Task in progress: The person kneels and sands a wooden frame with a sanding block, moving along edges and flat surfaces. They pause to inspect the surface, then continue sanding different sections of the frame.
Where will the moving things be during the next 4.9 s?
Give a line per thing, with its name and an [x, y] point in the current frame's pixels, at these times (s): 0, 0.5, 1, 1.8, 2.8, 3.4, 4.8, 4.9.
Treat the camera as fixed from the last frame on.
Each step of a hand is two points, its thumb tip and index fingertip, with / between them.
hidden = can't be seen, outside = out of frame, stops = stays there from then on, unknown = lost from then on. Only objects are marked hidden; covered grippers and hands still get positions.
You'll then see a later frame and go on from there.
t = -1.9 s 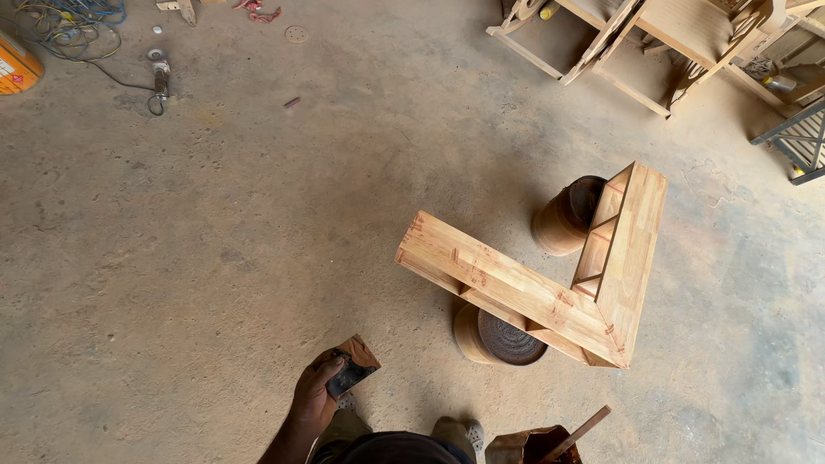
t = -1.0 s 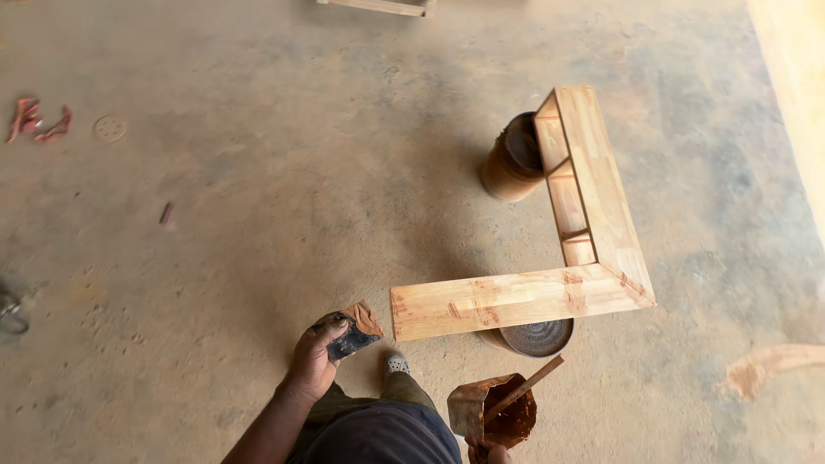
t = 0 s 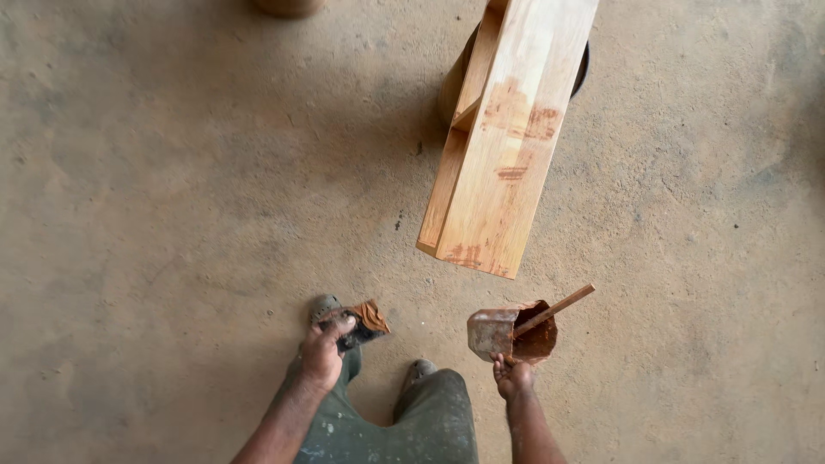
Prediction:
dark flat putty scraper: [362, 325] [404, 287] [418, 272] [427, 287] [447, 230] [444, 242] [473, 257] [473, 257]
brown filler container with stirring stick: [514, 333] [508, 318] [513, 319] [504, 319] stops
left hand: [351, 319]/[351, 312] [400, 290]/[403, 284] [414, 274]/[416, 264] [419, 287]/[424, 274] [454, 238]/[462, 228] [443, 254]/[452, 238] [472, 264]/[485, 249] [470, 265]/[483, 248]
right hand: [513, 360]/[500, 351] [500, 318]/[494, 313] [498, 310]/[483, 309] [494, 303]/[470, 306] [511, 158]/[538, 127] [512, 158]/[536, 133] [508, 157]/[531, 132] [507, 158]/[529, 134]

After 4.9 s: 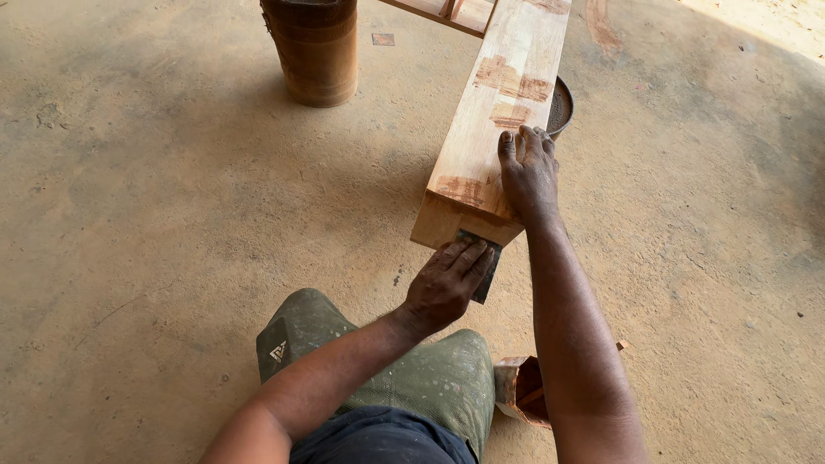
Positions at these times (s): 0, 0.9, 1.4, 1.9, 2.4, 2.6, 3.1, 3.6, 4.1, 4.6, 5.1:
dark flat putty scraper: [480, 260] [507, 251] [508, 246] [470, 276] [468, 270] [480, 272] [418, 275] [420, 262] [440, 260] [410, 270] [429, 272]
left hand: [477, 271]/[491, 246] [496, 269]/[508, 241] [502, 263]/[514, 237] [470, 291]/[484, 271] [464, 284]/[478, 262] [481, 279]/[489, 260] [421, 281]/[413, 260] [428, 266]/[421, 258] [456, 256]/[452, 257] [416, 271]/[408, 248] [433, 274]/[427, 254]

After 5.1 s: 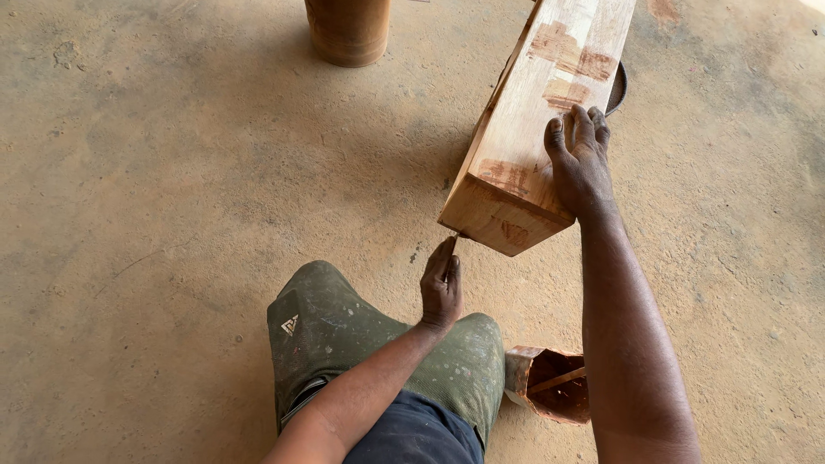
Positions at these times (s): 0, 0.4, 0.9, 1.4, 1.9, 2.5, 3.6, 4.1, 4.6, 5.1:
dark flat putty scraper: [451, 255] [444, 247] [453, 255] [467, 262] [506, 272] [540, 278] [494, 270] [491, 272] [489, 266] [447, 243]
left hand: [455, 257]/[451, 236] [453, 249]/[445, 227] [460, 256]/[451, 232] [473, 266]/[466, 239] [510, 275]/[504, 253] [545, 277]/[541, 271] [504, 281]/[497, 253] [499, 284]/[495, 258] [481, 278]/[490, 255] [451, 253]/[459, 234]

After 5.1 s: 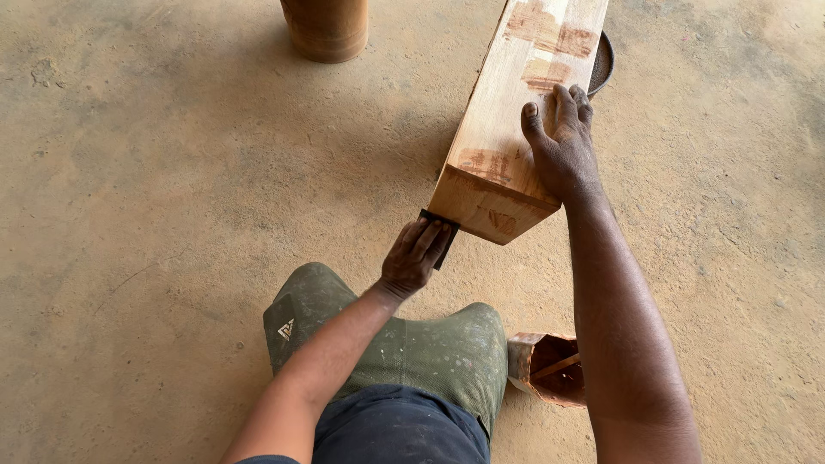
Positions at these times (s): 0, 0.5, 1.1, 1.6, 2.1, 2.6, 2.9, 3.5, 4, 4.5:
dark flat putty scraper: [440, 235] [444, 237] [423, 235] [468, 257] [467, 249] [454, 250] [441, 217] [454, 209] [472, 242] [488, 224]
left hand: [444, 244]/[451, 225] [445, 251]/[457, 230] [430, 246]/[433, 223] [463, 270]/[473, 247] [463, 260]/[473, 239] [450, 258]/[461, 238] [442, 237]/[443, 212] [449, 214]/[459, 196] [472, 240]/[484, 218] [486, 250]/[501, 219]

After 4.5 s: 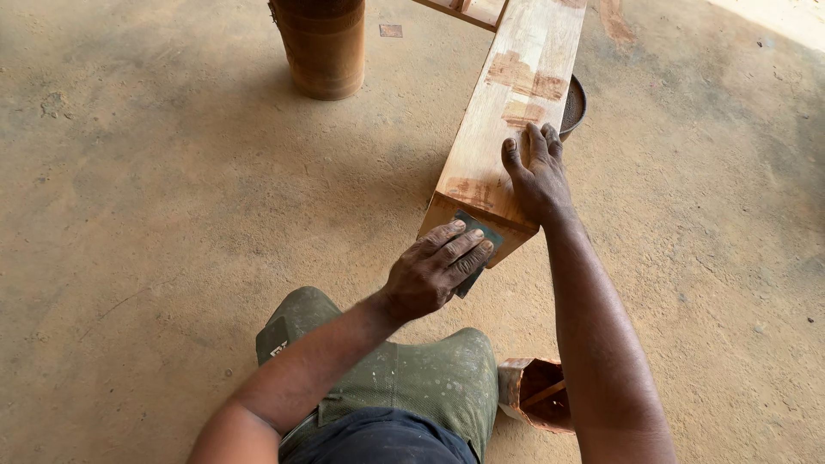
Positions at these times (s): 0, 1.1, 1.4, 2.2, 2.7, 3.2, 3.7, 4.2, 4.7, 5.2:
dark flat putty scraper: [474, 249] [450, 200] [387, 158] [518, 234] [481, 213] [485, 178] [446, 195] [377, 209] [411, 246] [404, 267]
left hand: [473, 274]/[486, 245] [431, 239]/[448, 217] [385, 200]/[397, 183] [499, 274]/[523, 254] [469, 259]/[477, 230] [471, 214]/[482, 192] [430, 234]/[440, 211] [389, 217]/[396, 198] [416, 253]/[424, 228] [410, 275]/[413, 253]
right hand: [508, 143]/[535, 124] [509, 143]/[532, 127] [505, 140]/[532, 123] [515, 135]/[526, 122] [522, 133]/[520, 125] [521, 135]/[519, 125] [527, 138]/[525, 124] stops

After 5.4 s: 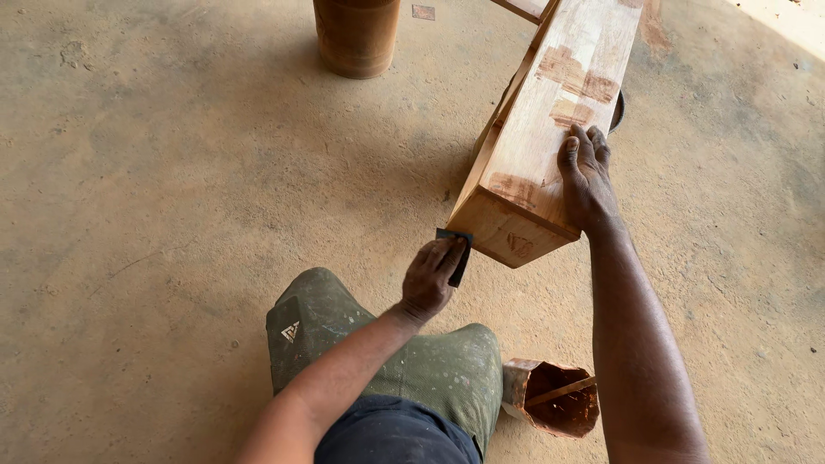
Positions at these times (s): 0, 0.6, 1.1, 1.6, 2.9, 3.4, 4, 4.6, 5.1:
dark flat putty scraper: [455, 253] [496, 273] [507, 295] [447, 291] [310, 240] [374, 185] [411, 186] [385, 180] [403, 202]
left hand: [460, 260]/[464, 232] [506, 268]/[501, 243] [501, 294]/[512, 272] [461, 288]/[471, 281] [308, 230]/[313, 228] [367, 182]/[377, 192] [412, 179]/[414, 191] [393, 171]/[396, 187] [413, 196]/[420, 212]
right hand: [572, 140]/[580, 126] [565, 139]/[578, 124] [571, 141]/[582, 127] [580, 148]/[593, 134] [549, 88]/[558, 67] [544, 96]/[553, 79] [579, 93]/[608, 92] [571, 142]/[621, 156] [558, 157]/[606, 176]

